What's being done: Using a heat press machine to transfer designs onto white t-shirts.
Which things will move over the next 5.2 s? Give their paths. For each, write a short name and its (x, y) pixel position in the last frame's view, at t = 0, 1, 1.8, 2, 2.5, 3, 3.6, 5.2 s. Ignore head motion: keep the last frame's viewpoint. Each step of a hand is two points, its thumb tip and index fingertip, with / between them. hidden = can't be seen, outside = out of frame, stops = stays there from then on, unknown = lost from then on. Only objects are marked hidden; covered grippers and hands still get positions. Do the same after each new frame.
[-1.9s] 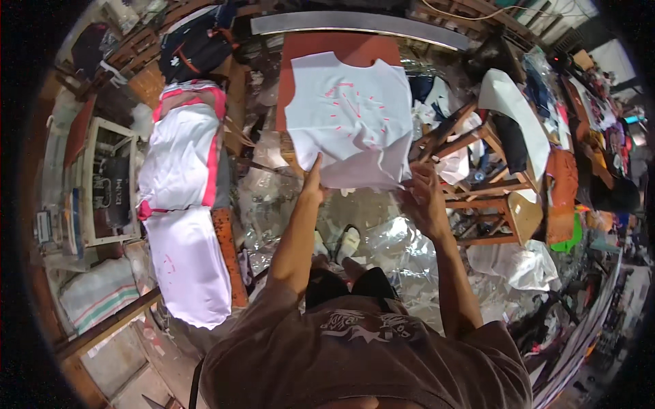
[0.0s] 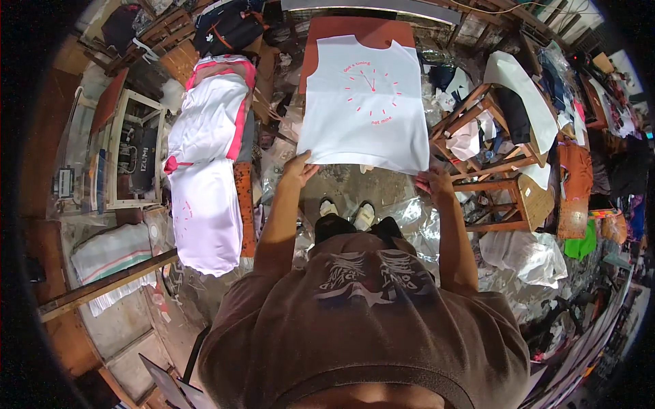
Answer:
white t-shirt panel with pink clock print: (365, 102) (381, 224) (376, 1) (365, 24) (362, 53) (357, 64) (363, 62) (350, 64)
left hand: (310, 150)/(309, 151) (101, 200)/(117, 161) outside (264, 35)/(277, 33) (298, 73)/(297, 81) (287, 102)/(287, 108) (304, 41)/(302, 42) (324, 64)/(310, 48)
right hand: (421, 169)/(423, 170) (596, 229)/(603, 194) (522, 22)/(511, 17) (488, 67)/(479, 65) (442, 87)/(438, 90) (444, 107)/(441, 115) (422, 58)/(426, 55) (417, 59)/(422, 50)

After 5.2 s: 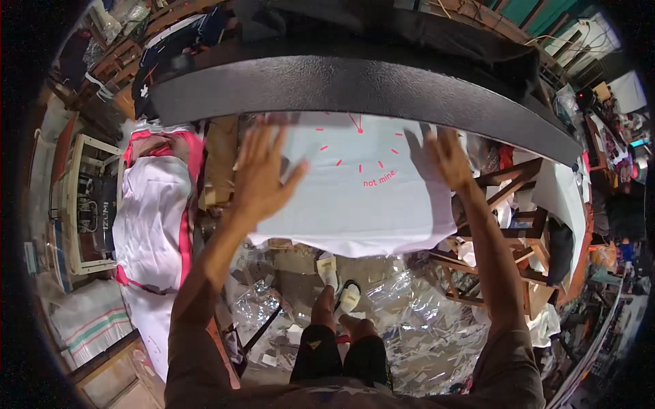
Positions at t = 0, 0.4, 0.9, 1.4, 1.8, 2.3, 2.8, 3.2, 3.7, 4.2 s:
white t-shirt panel with pink clock print: (353, 174) (369, 182) (358, 210) stops
white protective cover sheet: (563, 204) (563, 204) (563, 204) (578, 206) (562, 177) (367, 176) (344, 177) (352, 176) (337, 225) (337, 225)
black heat press lid with wrapped handle: (363, 72) (363, 72) (363, 72) (363, 72) (363, 72) (363, 72) (363, 72) (363, 72) (418, 71) (399, 116)
left hand: (307, 155)/(285, 120) (327, 211)/(312, 171) (384, 140)/(373, 109) (380, 158)/(366, 129) (452, 183)/(452, 181) (357, 162)/(345, 176) (353, 209)/(336, 198) (354, 200)/(340, 170) (342, 207)/(321, 184) (268, 281)/(263, 278)
right hand: (447, 139)/(454, 122) (423, 191)/(432, 159) (556, 210)/(568, 182) (561, 201)/(565, 197) (539, 202)/(536, 185) (428, 201)/(434, 163) (379, 174)/(393, 129) (391, 210)/(343, 93) unknown

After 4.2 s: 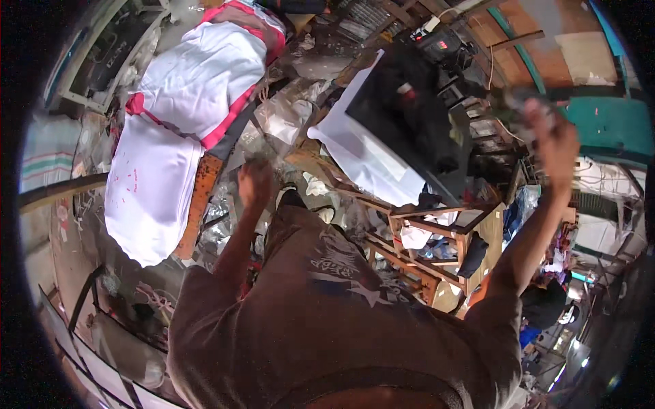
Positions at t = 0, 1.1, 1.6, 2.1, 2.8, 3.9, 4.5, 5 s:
black heat press lid with wrapped handle: (411, 118) (383, 124) (390, 120) (389, 118) (384, 119) stops
left hand: (262, 178)/(258, 174) (248, 195)/(252, 202) (250, 210)/(250, 213) (242, 200)/(245, 203) (243, 202)/(244, 205) (242, 198)/(244, 202) stops
right hand: (526, 99)/(528, 99) (370, 166)/(389, 166) (370, 165)/(392, 164) (368, 164)/(387, 165) (365, 163)/(382, 164) stops

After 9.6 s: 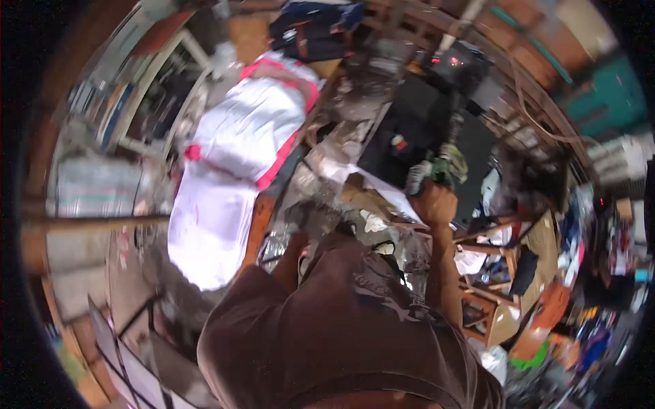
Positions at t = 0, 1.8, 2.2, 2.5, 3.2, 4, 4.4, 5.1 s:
black heat press lid with wrapped handle: (425, 148) (443, 143) (473, 121) stops
black wiping cloth: (525, 270) (525, 270) (525, 270) (522, 260) (420, 137) (455, 112) (443, 111) (444, 237)
left hand: (308, 238)/(307, 239) (314, 234)/(315, 233) (316, 206)/(317, 206) (319, 212)/(316, 210) (402, 186)/(399, 170) (348, 197)/(344, 184) (324, 216)/(318, 207) (364, 162)/(349, 145)
right hand: (413, 189)/(425, 185) (508, 117)/(515, 100) (609, 96)/(618, 84) (528, 257)/(538, 254) (432, 157)/(437, 143) (453, 157)/(450, 147) (447, 149)/(451, 148) (458, 244)/(463, 230)

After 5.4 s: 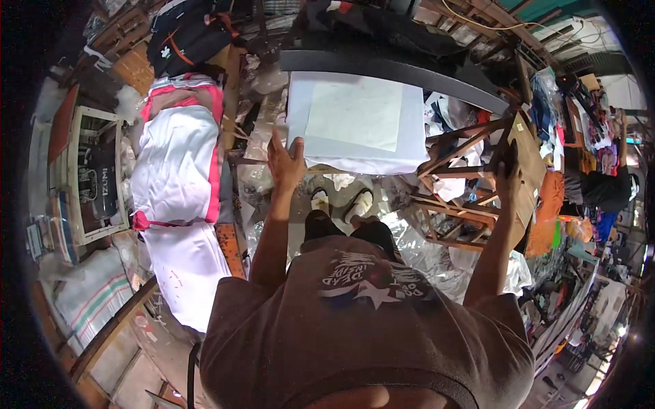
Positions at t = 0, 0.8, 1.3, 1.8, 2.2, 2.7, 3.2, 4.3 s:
white t-shirt panel with pink clock print: (354, 133) (354, 133) (354, 133) (354, 133) (348, 125) (342, 124) (356, 125) (268, 252)
white protective cover sheet: (354, 115) (351, 114) (471, 93) (496, 138) (496, 158) (523, 167) stops
left hand: (299, 142)/(271, 130) (303, 145)/(274, 125) (302, 148)/(286, 130) (261, 159)/(251, 157) (254, 150)/(258, 158) (244, 152)/(250, 155) (252, 156)/(257, 157) (186, 358)/(189, 343)
right hand: (501, 160)/(514, 155) (332, 115)/(330, 113) (511, 97)/(505, 99) (542, 169)/(537, 170) (534, 183)/(530, 184) (534, 193)/(529, 186) (394, 166)/(403, 149) (333, 112)/(329, 97)

